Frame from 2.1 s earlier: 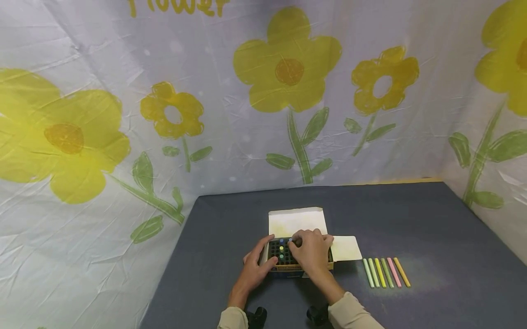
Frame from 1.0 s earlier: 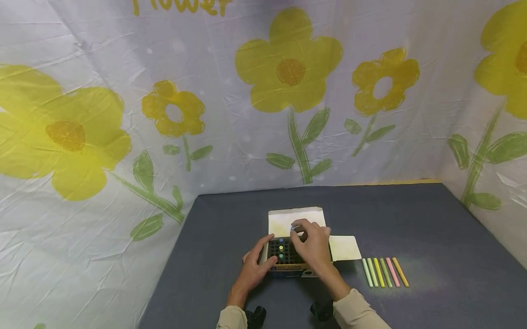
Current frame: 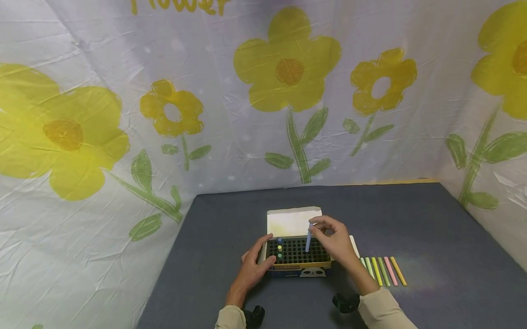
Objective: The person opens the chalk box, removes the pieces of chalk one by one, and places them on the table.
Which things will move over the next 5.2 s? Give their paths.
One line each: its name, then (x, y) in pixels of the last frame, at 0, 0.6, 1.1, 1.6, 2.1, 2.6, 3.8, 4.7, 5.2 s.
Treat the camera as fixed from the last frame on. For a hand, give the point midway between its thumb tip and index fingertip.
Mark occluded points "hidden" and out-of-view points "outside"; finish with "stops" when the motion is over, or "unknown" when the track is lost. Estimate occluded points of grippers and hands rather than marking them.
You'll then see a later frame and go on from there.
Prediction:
light blue chalk stick: (309, 239) (325, 242) (342, 245) (368, 245) (394, 257) (406, 268) stops
right hand: (305, 225) (319, 229) (335, 232) (359, 233) (382, 240) (393, 252) (387, 243) (354, 228) (328, 229)

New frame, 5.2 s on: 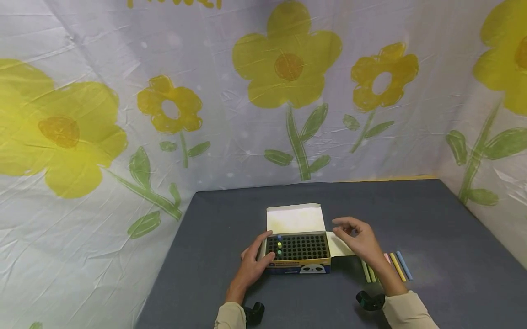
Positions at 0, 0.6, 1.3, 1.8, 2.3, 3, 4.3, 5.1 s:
teal chalk stick: (279, 252) (279, 252) (279, 252) (279, 252) (280, 253) (279, 251) (293, 239) (321, 238)
right hand: (328, 227) (302, 231) (279, 247) (274, 252) (274, 252) (272, 249) (289, 227) (317, 224)

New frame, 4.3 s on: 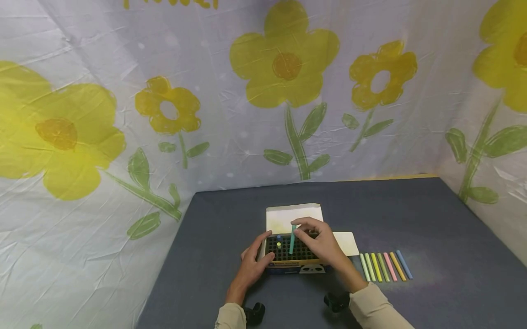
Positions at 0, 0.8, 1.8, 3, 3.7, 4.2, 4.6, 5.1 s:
teal chalk stick: (292, 239) (321, 238) (371, 244) (411, 263) stops
right hand: (289, 227) (317, 224) (365, 230) (397, 250) (393, 248) (380, 232) (359, 228) (329, 226)

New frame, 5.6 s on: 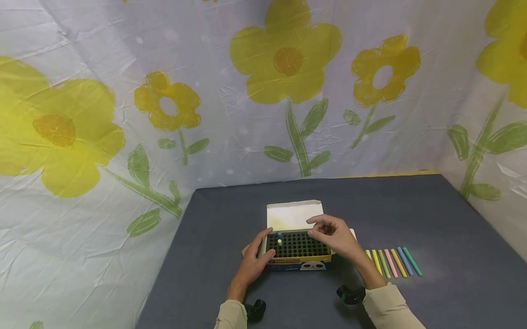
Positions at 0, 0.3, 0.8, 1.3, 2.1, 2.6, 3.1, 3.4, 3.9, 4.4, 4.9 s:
pale yellow chalk stick: (279, 241) (279, 241) (279, 241) (279, 241) (280, 241) (279, 239) (280, 235) (283, 232) (301, 234) (320, 236) (349, 235)
right hand: (305, 227) (294, 231) (282, 236) (275, 241) (275, 242) (273, 239) (274, 228) (280, 223) (297, 222) (316, 222) (345, 223)

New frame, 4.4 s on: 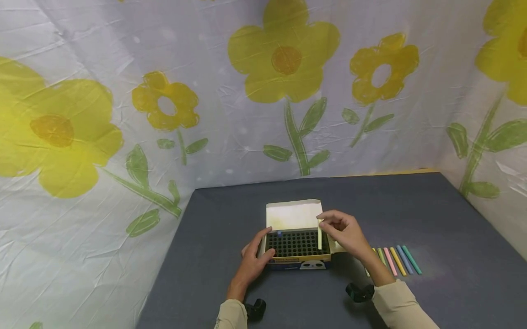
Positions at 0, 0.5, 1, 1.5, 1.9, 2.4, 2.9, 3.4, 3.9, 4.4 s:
pale yellow chalk stick: (319, 235) (349, 234) (378, 243) (402, 246) (417, 254) (418, 258) stops
right hand: (316, 221) (344, 222) (372, 231) (394, 233) (402, 240) (400, 245) (400, 245) (392, 234) (370, 224) (339, 226)

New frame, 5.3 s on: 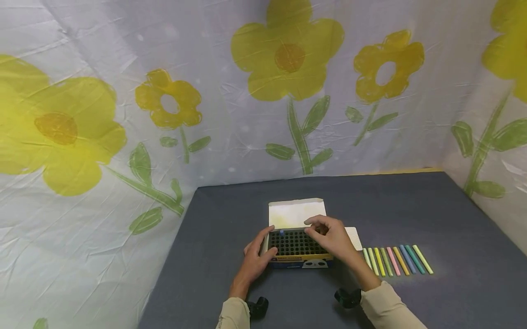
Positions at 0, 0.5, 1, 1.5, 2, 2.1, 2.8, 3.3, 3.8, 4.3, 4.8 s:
dark blue chalk stick: (282, 232) (282, 232) (282, 232) (282, 232) (281, 231) (281, 230) (283, 223) (293, 221) (318, 225) (349, 229) (377, 235)
right hand: (300, 227) (280, 235) (278, 234) (276, 234) (275, 230) (275, 229) (277, 221) (290, 212) (316, 213) (345, 217) (373, 223)

